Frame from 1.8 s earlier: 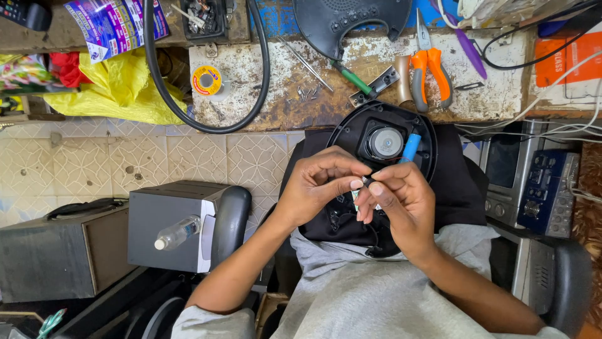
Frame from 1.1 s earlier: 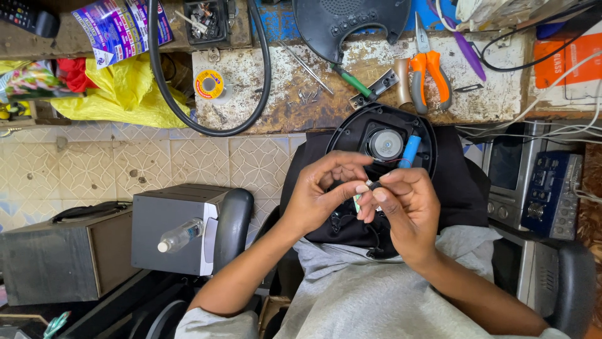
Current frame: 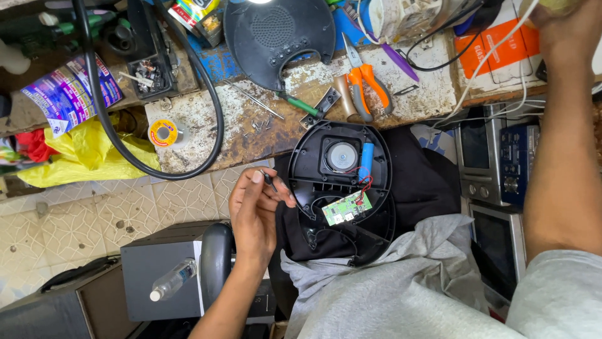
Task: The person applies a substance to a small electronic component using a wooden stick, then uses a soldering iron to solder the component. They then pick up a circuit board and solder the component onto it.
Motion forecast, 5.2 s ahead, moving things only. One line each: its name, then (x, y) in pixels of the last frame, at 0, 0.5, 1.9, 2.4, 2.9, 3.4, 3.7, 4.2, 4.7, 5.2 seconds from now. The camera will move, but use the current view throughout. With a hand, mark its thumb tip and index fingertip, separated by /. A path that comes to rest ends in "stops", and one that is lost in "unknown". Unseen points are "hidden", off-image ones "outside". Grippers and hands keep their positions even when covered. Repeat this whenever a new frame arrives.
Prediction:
small black and silver connector: (268, 180) (226, 162) hidden hidden hidden (223, 163) (224, 163) (240, 159) stops
round tub of yellow flux: (559, 6) (375, 121) (202, 147) stops
thin wooden stick: hidden hidden (237, 134) (236, 133) (235, 133) (235, 133) (235, 133) (259, 145) stops
left hand: (260, 175)/(274, 177) (216, 155)/(231, 158) (211, 160)/(228, 160) (211, 161)/(228, 160) (212, 160)/(229, 160) (213, 159)/(227, 157) (214, 163)/(227, 157) (239, 165)/(232, 154) stops
right hand: (534, 0)/outside (393, 134)/(423, 95) (242, 129)/(244, 131) (240, 129)/(241, 130) (239, 128)/(241, 129) (240, 127)/(240, 128) (242, 129)/(241, 130) (271, 134)/(267, 135) stops

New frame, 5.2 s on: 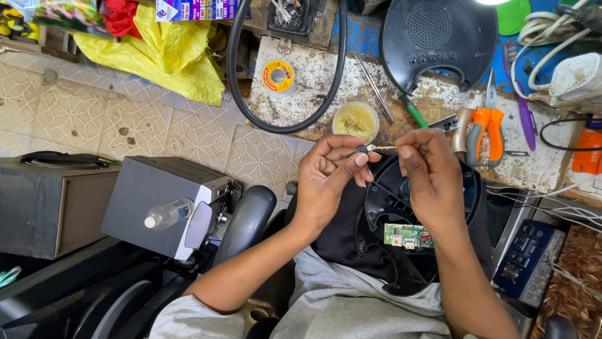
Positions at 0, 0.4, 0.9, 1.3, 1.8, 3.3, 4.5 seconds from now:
small black and silver connector: (366, 149) (365, 149) (366, 150) (366, 149) (365, 149) (362, 144) (260, 101)
thin wooden stick: (388, 148) (390, 147) (390, 145) (392, 143) (386, 144) (386, 145) (348, 125)
left hand: (365, 155)/(361, 142) (365, 156)/(360, 144) (367, 157)/(361, 145) (366, 157)/(361, 145) (368, 158)/(359, 147) (353, 147)/(362, 137) (260, 108)/(256, 105)
right hand: (411, 145)/(400, 143) (415, 146)/(406, 142) (416, 145)/(406, 140) (417, 144)/(408, 140) (411, 145)/(404, 139) (408, 148)/(399, 144) (346, 117)/(363, 116)

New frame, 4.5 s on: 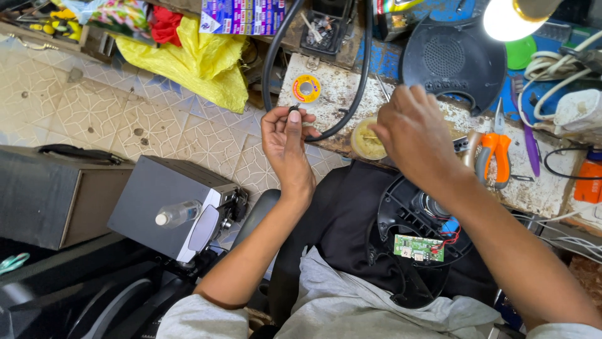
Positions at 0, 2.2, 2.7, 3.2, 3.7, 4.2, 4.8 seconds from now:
small black and silver connector: (294, 108) (304, 108) (307, 105) (308, 117) (313, 112) (303, 108) (315, 116)
soldering iron: hidden hidden hidden (589, 210) (377, 115) (361, 96) (356, 103)
solder spool with yellow label: (306, 89) (306, 89) (306, 89) (306, 89) (306, 89) (320, 120) (330, 116)
left hand: (294, 114)/(289, 111) (303, 113)/(296, 109) (305, 110)/(299, 107) (304, 121)/(301, 119) (313, 114)/(309, 112) (299, 113)/(296, 111) (309, 122)/(307, 119)

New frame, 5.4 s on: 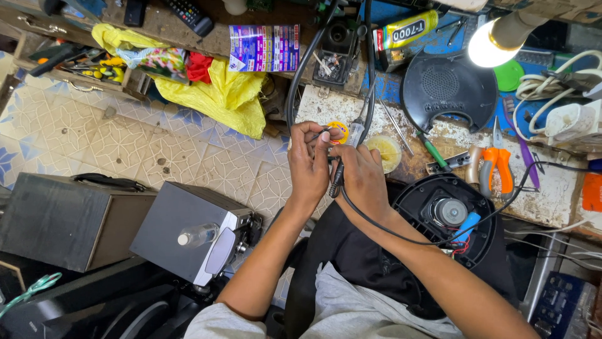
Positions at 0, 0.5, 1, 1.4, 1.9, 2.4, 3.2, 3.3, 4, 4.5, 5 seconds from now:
small black and silver connector: (326, 130) (322, 126) (322, 132) (326, 152) (321, 163) stops
soldering iron: (356, 134) (415, 171) (423, 206) (430, 197) (414, 205) (407, 198) (399, 185) stops
left hand: (324, 133)/(321, 131) (319, 128)/(317, 125) (319, 133)/(315, 132) (318, 156)/(317, 155) (318, 166)/(318, 163) stops
right hand: (335, 158)/(334, 158) (385, 200)/(389, 187) (427, 265)/(436, 213) (439, 213)/(444, 206) (425, 207)/(435, 206) (414, 200)/(433, 195) (407, 184)/(420, 179) (407, 185)/(421, 180) (405, 186)/(420, 180) stops

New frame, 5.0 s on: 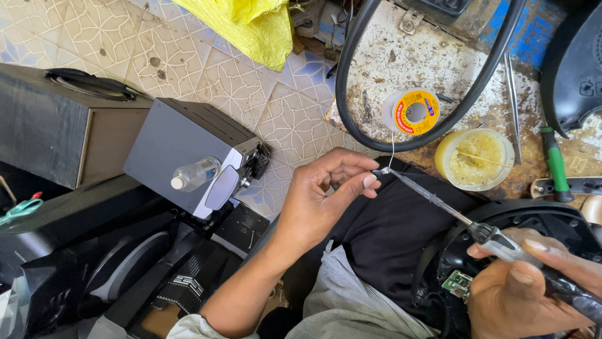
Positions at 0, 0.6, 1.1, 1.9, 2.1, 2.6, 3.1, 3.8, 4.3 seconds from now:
right hand: (516, 265)/(544, 250) (517, 259)/(541, 246) (518, 261)/(541, 246) (520, 257)/(546, 248) (519, 254)/(545, 248) (530, 262)/(542, 259) (518, 259)/(540, 260) (524, 260)/(536, 261) (521, 258)/(534, 260)

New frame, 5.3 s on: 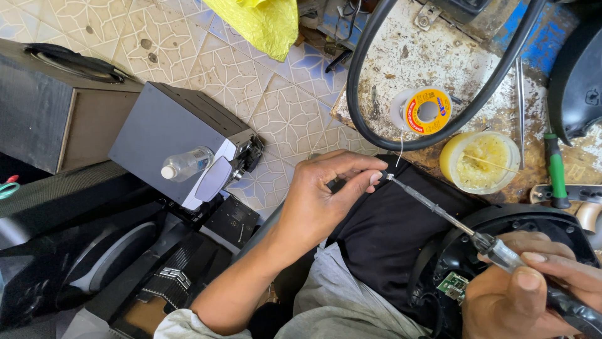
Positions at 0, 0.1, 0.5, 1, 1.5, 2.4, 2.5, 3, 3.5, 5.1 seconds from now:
small black and silver connector: (388, 176) (388, 176) (387, 176) (387, 176) (387, 177) (386, 177) (387, 177) (386, 177) (385, 177) (414, 222)
soldering iron: (500, 252) (500, 252) (500, 253) (501, 253) (501, 253) (502, 252) (504, 253) (501, 254) (501, 254) (559, 301)
left hand: (374, 173)/(386, 170) (375, 173)/(386, 170) (374, 174)/(386, 170) (372, 173)/(385, 170) (373, 174)/(385, 170) (373, 173)/(385, 170) (372, 174)/(385, 170) (372, 174)/(384, 171) (372, 175)/(384, 172) (403, 217)/(402, 214)
right hand: (530, 262)/(538, 264) (530, 262)/(538, 265) (532, 261)/(536, 267) (532, 261)/(536, 266) (535, 266)/(539, 267) (533, 264)/(542, 267) (533, 266)/(542, 267) (530, 267)/(539, 264) (528, 263)/(538, 263) (570, 283)/(581, 278)

